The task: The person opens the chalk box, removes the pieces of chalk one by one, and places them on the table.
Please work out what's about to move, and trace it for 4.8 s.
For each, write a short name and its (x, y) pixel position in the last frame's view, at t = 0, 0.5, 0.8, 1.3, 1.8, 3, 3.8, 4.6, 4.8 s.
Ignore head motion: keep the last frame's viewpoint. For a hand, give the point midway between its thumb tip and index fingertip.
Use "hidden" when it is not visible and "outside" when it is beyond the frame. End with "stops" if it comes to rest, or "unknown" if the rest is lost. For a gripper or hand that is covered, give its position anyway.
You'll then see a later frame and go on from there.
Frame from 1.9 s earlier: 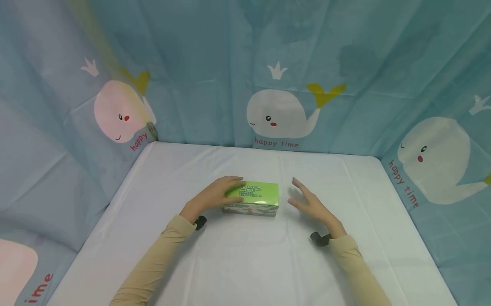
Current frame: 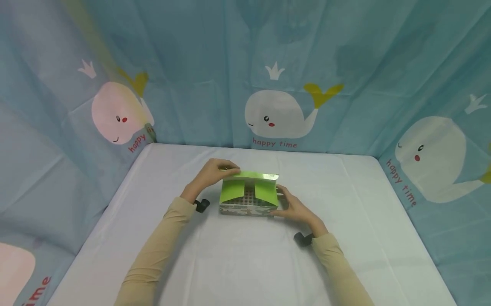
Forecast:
left hand: (233, 172) (223, 162) (222, 167) (219, 163) (233, 183) (205, 183) (208, 195) (214, 199) (213, 198)
right hand: (268, 201) (268, 201) (268, 201) (269, 199) (259, 193) (283, 192) (277, 206) (273, 206) (271, 206)

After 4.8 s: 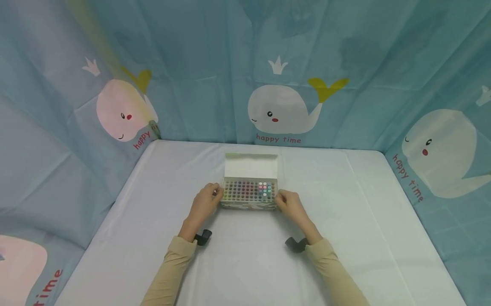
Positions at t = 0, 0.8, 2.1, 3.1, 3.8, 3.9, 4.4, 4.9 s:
white chalk stick: (260, 184) (260, 184) (259, 183) (270, 172) (296, 184) (297, 186) (301, 199) (304, 211)
left hand: (217, 194) (240, 184) (243, 189) stops
right hand: (275, 202) (262, 185) (254, 182) (272, 166) (296, 174) (298, 176) (302, 187) (302, 200)

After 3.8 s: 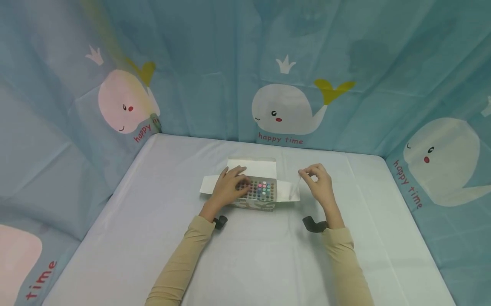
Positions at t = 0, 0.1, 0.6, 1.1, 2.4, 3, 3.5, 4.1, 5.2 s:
white chalk stick: (298, 185) (299, 187) (303, 200) (305, 213) stops
right hand: (298, 175) (300, 177) (303, 189) (303, 201) (300, 188) (284, 182) (263, 186) (256, 186) (257, 181)

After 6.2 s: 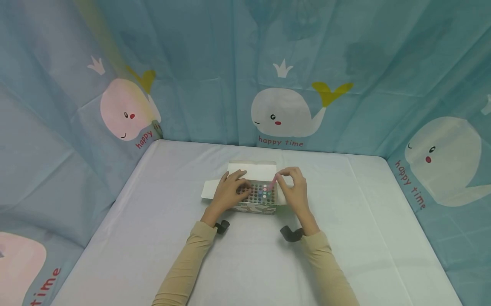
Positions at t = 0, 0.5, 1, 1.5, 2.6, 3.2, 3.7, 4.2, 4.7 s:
pink chalk stick: (273, 183) (283, 188) (292, 193) (302, 200) (309, 214) stops
right hand: (274, 176) (285, 178) (294, 184) (304, 190) (307, 204) (305, 207) (303, 196) (293, 184) (277, 186)

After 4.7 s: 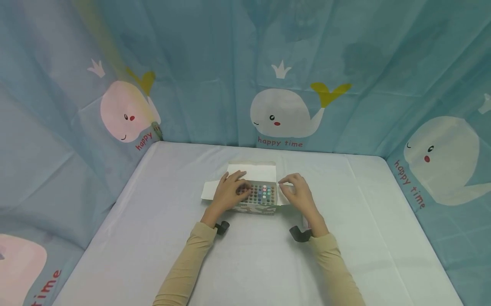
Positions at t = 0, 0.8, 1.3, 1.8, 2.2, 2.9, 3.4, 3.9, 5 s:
blue chalk stick: (259, 193) (259, 193) (260, 194) (259, 194) (260, 191) (263, 189) (270, 187) (281, 187) (308, 198)
right hand: (276, 186) (256, 193) (255, 195) (255, 194) (255, 190) (259, 185) (266, 181) (280, 180) (305, 189)

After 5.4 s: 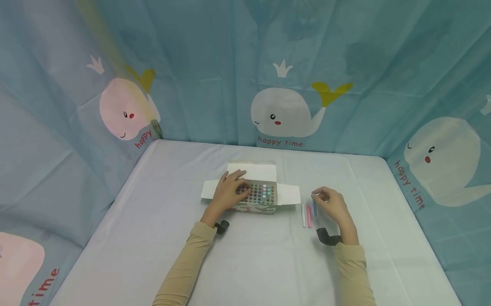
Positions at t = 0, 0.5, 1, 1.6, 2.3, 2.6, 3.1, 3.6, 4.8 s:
right hand: (309, 196) (310, 201) (310, 206) (311, 201) (295, 191) (282, 194) (262, 197) (258, 199) (264, 187)

